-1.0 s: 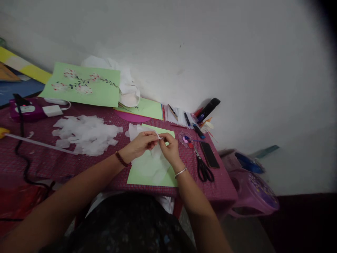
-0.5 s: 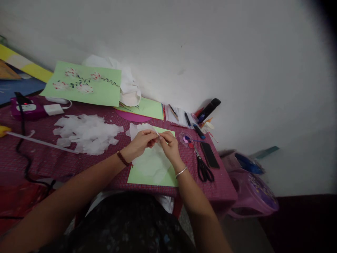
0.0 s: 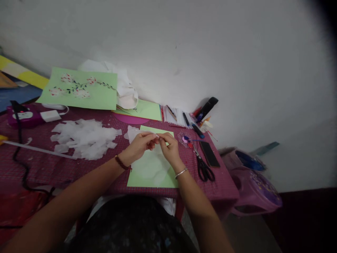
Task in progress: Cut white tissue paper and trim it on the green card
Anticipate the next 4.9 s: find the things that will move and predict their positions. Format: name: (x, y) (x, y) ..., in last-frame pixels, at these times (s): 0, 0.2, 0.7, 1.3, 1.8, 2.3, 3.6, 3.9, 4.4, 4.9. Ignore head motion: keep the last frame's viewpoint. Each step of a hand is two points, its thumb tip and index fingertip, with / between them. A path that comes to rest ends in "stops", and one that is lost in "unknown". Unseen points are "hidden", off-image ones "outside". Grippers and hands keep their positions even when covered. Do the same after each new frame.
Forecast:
white tissue paper sheet: (155, 146) (155, 147) (155, 145) (155, 146) (152, 139) (155, 142) (155, 144) (154, 144) (153, 140) (152, 136)
left hand: (158, 136)/(157, 140) (158, 136)/(158, 139) (158, 136)/(158, 139) (158, 137)/(157, 140) (157, 138)/(154, 142) (155, 142)/(154, 145) (156, 147)/(152, 149) (156, 147)/(151, 149) (157, 144)/(152, 148) (156, 145)/(155, 148)
right hand: (161, 138)/(155, 136) (161, 138)/(155, 136) (160, 138)/(155, 136) (160, 139)/(155, 137) (157, 140)/(155, 141) (160, 138)/(158, 140) (159, 145)/(159, 147) (158, 147)/(159, 147) (159, 143)/(159, 145) (157, 144)/(158, 145)

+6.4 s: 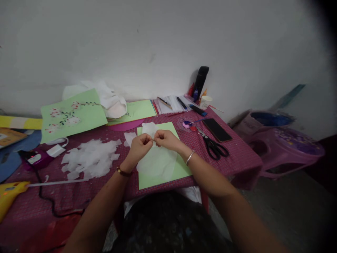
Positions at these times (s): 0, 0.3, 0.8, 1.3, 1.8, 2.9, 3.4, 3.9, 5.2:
white tissue paper sheet: (150, 132) (154, 134) (155, 136) (155, 136) (154, 134) (141, 136) (142, 136) (144, 151) (156, 163)
thin wooden stick tool: (164, 102) (164, 102) (164, 102) (164, 102) (164, 102) (172, 90) (174, 111) (164, 133) (175, 130)
left hand: (151, 141)/(151, 144) (148, 141)/(149, 143) (149, 141)/(150, 143) (145, 146)/(147, 134) (144, 140)/(147, 139) (138, 123)/(138, 126) (134, 134)/(139, 126) (139, 145)/(141, 140) (157, 144)/(159, 147)
right hand: (156, 141)/(156, 142) (161, 132)/(160, 132) (174, 123)/(173, 124) (201, 112)/(201, 118) (179, 120)/(178, 122) (173, 101)/(170, 99) (172, 105)/(169, 113) (157, 139)/(163, 138) (169, 124)/(170, 126)

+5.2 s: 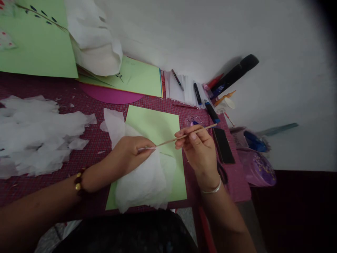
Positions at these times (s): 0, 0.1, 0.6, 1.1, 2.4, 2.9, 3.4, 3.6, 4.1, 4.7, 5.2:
thin wooden stick tool: (185, 136) (188, 137) (186, 142) (184, 142) (183, 147) (184, 147) (185, 146) (188, 146) (185, 147) stops
left hand: (153, 149)/(154, 152) (152, 149)/(154, 153) (151, 150)/(153, 155) (151, 151)/(151, 156) (152, 149)/(146, 157) (151, 149)/(150, 155) stops
right hand: (188, 132)/(186, 133) (191, 133)/(187, 136) (186, 140)/(182, 142) (183, 141)/(179, 142) (177, 149)/(172, 148) (178, 149)/(173, 149) (180, 147)/(176, 146) (184, 146)/(180, 145) (178, 150)/(173, 149) stops

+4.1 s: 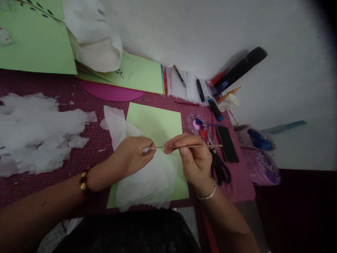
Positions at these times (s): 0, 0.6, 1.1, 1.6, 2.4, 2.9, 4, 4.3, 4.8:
thin wooden stick tool: (187, 146) (187, 147) (186, 147) (190, 146) (190, 146) (188, 146) (188, 145) (188, 145) (176, 150)
right hand: (180, 149)/(175, 147) (179, 149)/(173, 149) (179, 149)/(173, 149) (183, 148)/(178, 148) (184, 148)/(178, 147) (182, 147)/(175, 147) (182, 147)/(177, 147) (182, 147)/(176, 147) (164, 149)/(161, 143)

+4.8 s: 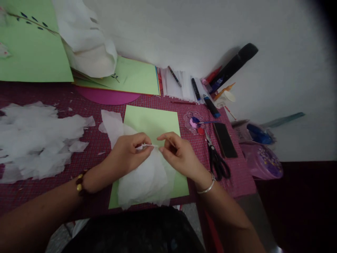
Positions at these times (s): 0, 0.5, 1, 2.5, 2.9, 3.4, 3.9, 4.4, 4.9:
white tissue paper sheet: (144, 173) (150, 164) (149, 167) (150, 169) (150, 171) (151, 173) (151, 174) (148, 164) (155, 164)
thin wooden stick tool: (173, 148) (179, 133) (186, 131) (187, 136) (186, 137) (184, 137) (180, 140) (204, 130) (178, 130)
left hand: (151, 146)/(148, 151) (150, 142)/(149, 148) (151, 142)/(138, 154) (151, 148)/(141, 157) (151, 148)/(142, 157) (156, 151)/(144, 159) (149, 146)/(138, 156) (148, 140)/(145, 149) (151, 147)/(153, 152)
right hand: (161, 148)/(158, 142) (176, 131)/(171, 137) (185, 133)/(183, 131) (179, 138)/(175, 138) (177, 139)/(173, 139) (175, 141)/(172, 140) (172, 142)/(171, 146) (207, 126)/(196, 129) (161, 141)/(167, 139)

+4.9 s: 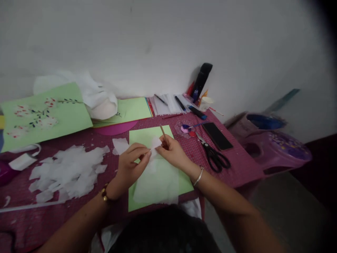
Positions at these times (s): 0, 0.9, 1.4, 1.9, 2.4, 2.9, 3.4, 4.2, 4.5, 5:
white tissue paper sheet: (154, 165) (134, 144) (138, 145) (145, 141) (149, 139) (159, 154) (159, 155) (160, 146) (169, 145) (165, 138)
thin wooden stick tool: (165, 137) (156, 137) (147, 150) (153, 133) (161, 127) (169, 132) (173, 127) (184, 119) (179, 121) (188, 115)
thin translucent tissue ply: hidden hidden hidden hidden (135, 185) (138, 194) stops
left hand: (147, 153)/(150, 156) (123, 135)/(126, 143) (134, 139)/(137, 142) (148, 150)/(143, 141) (147, 137)/(143, 136) (162, 151)/(166, 125) (158, 140)/(153, 142) (151, 135)/(147, 137) (156, 148)/(162, 135) (148, 123)/(146, 128)
right hand: (155, 148)/(159, 146) (150, 139)/(152, 139) (147, 153)/(138, 147) (150, 141)/(148, 142) (146, 137)/(153, 135) (156, 145)/(157, 146) (159, 141)/(164, 142) (166, 134)/(171, 134) (165, 134)/(169, 133) (169, 125)/(175, 127)

